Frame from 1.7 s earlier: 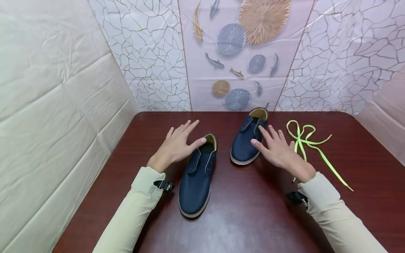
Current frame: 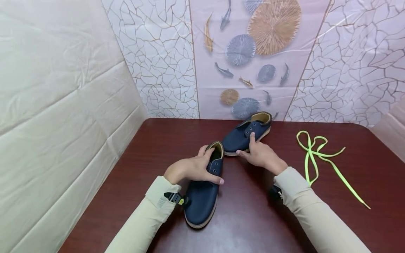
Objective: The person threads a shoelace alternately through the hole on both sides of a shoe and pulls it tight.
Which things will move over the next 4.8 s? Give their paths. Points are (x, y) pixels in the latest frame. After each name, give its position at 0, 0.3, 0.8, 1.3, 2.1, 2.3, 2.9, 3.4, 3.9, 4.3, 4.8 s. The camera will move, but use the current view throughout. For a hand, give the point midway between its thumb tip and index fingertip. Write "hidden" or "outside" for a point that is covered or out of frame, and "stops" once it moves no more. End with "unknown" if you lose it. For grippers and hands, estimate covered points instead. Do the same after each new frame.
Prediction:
navy blue shoe: (204, 186) (204, 185) (203, 185) (203, 184) (204, 182) (202, 176) (190, 155) (178, 147) (178, 147) (181, 148) (175, 146)
left hand: (223, 161) (222, 162) (223, 162) (219, 161) (205, 158) (198, 155) (179, 145) (163, 141) (163, 134) (179, 133) (231, 165)
right hand: (248, 141) (250, 147) (252, 150) (252, 147) (252, 147) (252, 147) (238, 149) (229, 135) (226, 137) (241, 131) (260, 139)

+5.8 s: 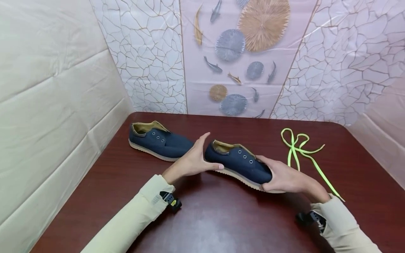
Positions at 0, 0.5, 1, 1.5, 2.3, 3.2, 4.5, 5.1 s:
navy blue shoe: (241, 164) (234, 172) (230, 172) (228, 172) (227, 170) (227, 168) (228, 164) (227, 163)
neon yellow shoelace: (293, 148) (293, 148) (293, 148) (293, 148) (293, 150) (290, 154) (275, 164) (274, 162)
left hand: (221, 148) (233, 170) (227, 167) (230, 175) (231, 171) (232, 169) (232, 166) (228, 162)
right hand: (260, 171) (245, 175) (241, 173) (263, 162) (286, 179) (268, 188) (233, 174) (234, 175)

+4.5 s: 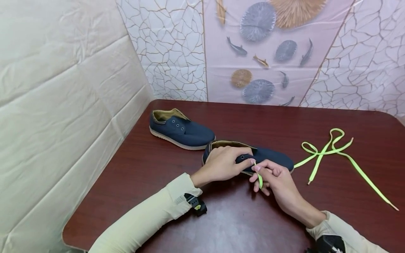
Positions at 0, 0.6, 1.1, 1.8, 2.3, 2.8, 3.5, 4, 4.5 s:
left hand: (255, 160) (251, 156) (250, 156) (243, 156) (249, 157) (254, 157) (255, 159) (253, 161) (252, 161)

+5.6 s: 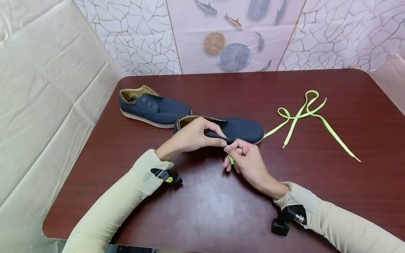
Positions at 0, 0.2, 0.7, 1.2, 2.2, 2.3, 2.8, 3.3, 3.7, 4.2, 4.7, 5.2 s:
navy blue shoe: (222, 130) (222, 130) (221, 130) (222, 131) (222, 134) (222, 134) (221, 134) (221, 136) (220, 142) (220, 143) (219, 144) (219, 146)
neon yellow shoelace: (276, 129) (276, 129) (276, 128) (277, 129) (278, 129) (277, 129) (275, 130) (270, 137) (227, 143) (222, 138) (215, 132) (214, 133)
left hand: (230, 143) (230, 143) (230, 144) (230, 142) (227, 145) (227, 145) (226, 144) (228, 139) (228, 129) (219, 109) (202, 90) (197, 87)
right hand: (230, 151) (229, 152) (229, 152) (230, 151) (228, 152) (229, 150) (234, 151) (228, 150) (225, 155) (223, 158) stops

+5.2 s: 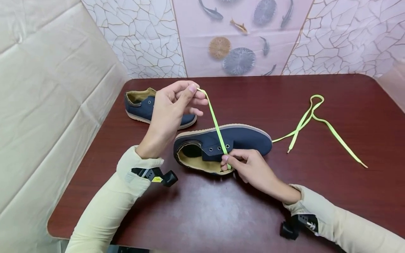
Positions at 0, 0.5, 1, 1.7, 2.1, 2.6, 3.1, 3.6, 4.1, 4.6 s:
navy blue shoe: (223, 148) (222, 142) (221, 137) (220, 152) (216, 144) stops
neon yellow shoelace: (220, 135) (213, 129) (229, 127) (223, 137) (228, 141) (229, 141) (233, 140) (231, 144) (239, 145) (238, 146)
left hand: (203, 89) (182, 75) (204, 87) (196, 82) (217, 99) (222, 104) (228, 126) (227, 131) (225, 125) (223, 122)
right hand: (226, 162) (228, 154) (234, 142) (234, 162) (235, 134) (222, 113) (239, 110) (239, 150) (228, 135) (226, 134)

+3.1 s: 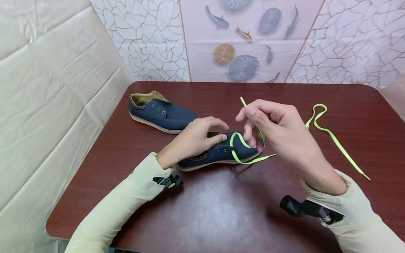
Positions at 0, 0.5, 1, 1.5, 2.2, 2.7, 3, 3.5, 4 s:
neon yellow shoelace: (236, 146) (234, 151) (242, 151) (240, 151) (240, 155) (239, 158) (239, 158) (239, 156) (241, 153)
left hand: (231, 132) (229, 136) (227, 130) (225, 128) (227, 130) (228, 125) (227, 132) (230, 134) (223, 126)
right hand: (243, 118) (242, 157) (231, 140) (228, 139) (228, 140) (228, 140) (228, 140) (230, 142) (231, 142)

